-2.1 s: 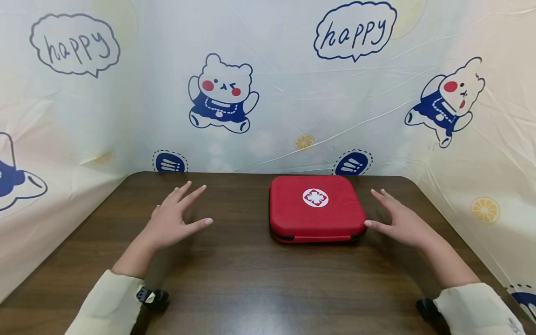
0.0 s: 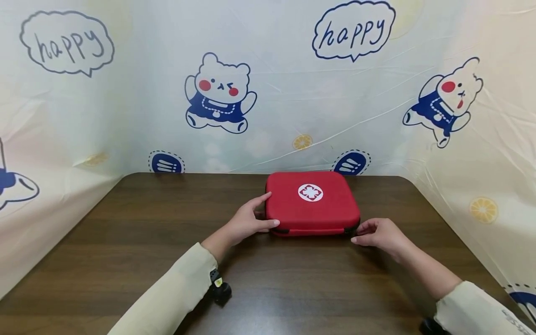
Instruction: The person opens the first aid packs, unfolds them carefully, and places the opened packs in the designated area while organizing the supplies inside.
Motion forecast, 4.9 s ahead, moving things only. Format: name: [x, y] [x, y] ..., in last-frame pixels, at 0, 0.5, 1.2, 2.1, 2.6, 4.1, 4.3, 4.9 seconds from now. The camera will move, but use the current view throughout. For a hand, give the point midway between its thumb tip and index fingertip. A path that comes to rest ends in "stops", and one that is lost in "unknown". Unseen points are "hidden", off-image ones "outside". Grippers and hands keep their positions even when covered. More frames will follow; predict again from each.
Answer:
left hand: [268, 207] [269, 205] [270, 205] [270, 205] [271, 206] [267, 201] [262, 198] [251, 194]
right hand: [347, 238] [340, 241] [346, 238] [360, 231] [360, 220] [359, 213] [357, 216] [349, 225]

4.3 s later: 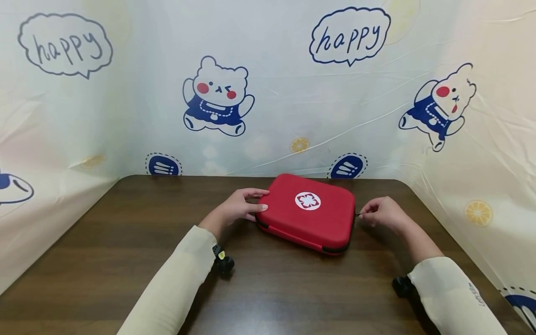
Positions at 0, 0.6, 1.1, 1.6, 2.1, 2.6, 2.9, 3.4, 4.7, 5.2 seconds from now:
left hand: [260, 200] [248, 196] [257, 195] [273, 203] [274, 203] [275, 204] [275, 204] [275, 204] [260, 202] [250, 202]
right hand: [354, 218] [345, 227] [335, 238] [328, 241] [343, 237] [350, 229] [348, 222] [346, 213] [346, 213] [345, 222]

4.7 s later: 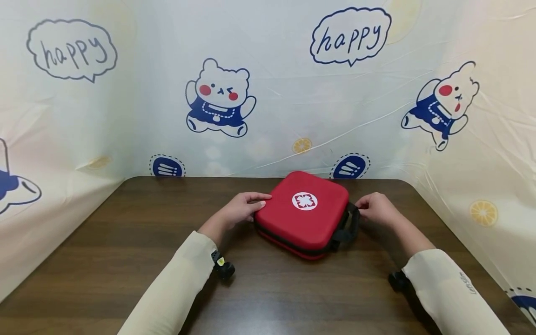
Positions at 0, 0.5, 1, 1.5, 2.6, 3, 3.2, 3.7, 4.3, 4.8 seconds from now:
right hand: [349, 213] [347, 222] [342, 231] [337, 235] [351, 230] [351, 221] [350, 217] [352, 208] [358, 217] [356, 225]

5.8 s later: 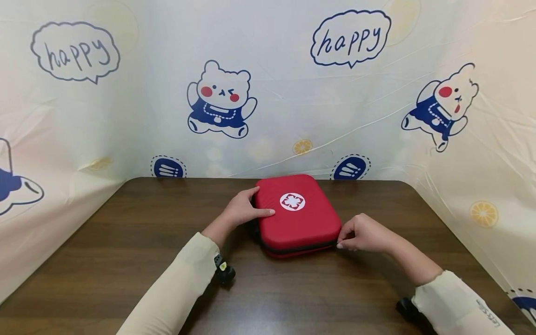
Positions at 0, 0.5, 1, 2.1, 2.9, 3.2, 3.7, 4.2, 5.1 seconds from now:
left hand: [258, 199] [258, 200] [260, 200] [245, 211] [251, 229] [252, 227] [253, 225] stops
right hand: [333, 249] [340, 244] [340, 229] [328, 221] [293, 230] [292, 232] [295, 231] stops

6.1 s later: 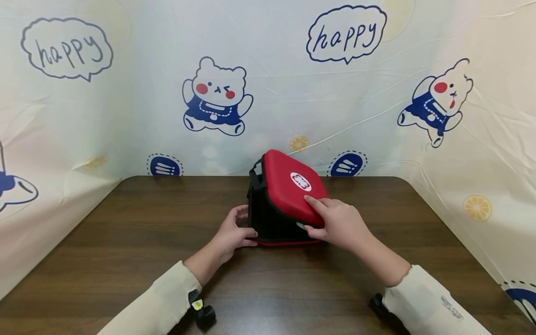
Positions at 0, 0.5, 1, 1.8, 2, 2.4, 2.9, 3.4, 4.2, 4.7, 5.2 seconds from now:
red first aid case: [288, 200] [293, 203] [300, 206] [304, 214] stops
wrapped white bandage roll: hidden [280, 211] [280, 211] [280, 211] [280, 211] [280, 211] [280, 211] [280, 211] [277, 211] [279, 210] [286, 200]
left hand: [245, 220] [234, 220] [223, 221] [218, 223] [219, 223] [218, 222] [218, 213] stops
right hand: [298, 214] [319, 194] [353, 184] [378, 224] [376, 229] [376, 223] [340, 203] [303, 202] [277, 209] [278, 208] [286, 197]

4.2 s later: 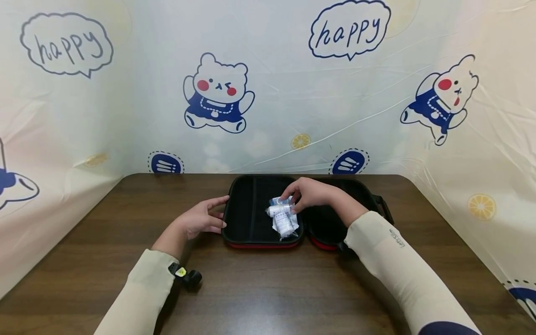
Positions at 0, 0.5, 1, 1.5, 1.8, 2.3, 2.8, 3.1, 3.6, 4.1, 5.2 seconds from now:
wrapped white bandage roll: [279, 209] [281, 208] [288, 198] [306, 188] [318, 185] [332, 183] [345, 180] [354, 179] [357, 186] [358, 190] [358, 206]
right hand: [279, 207] [280, 206] [288, 195] [306, 186] [317, 182] [332, 179] [346, 175] [354, 176] [359, 183] [357, 189] [354, 202]

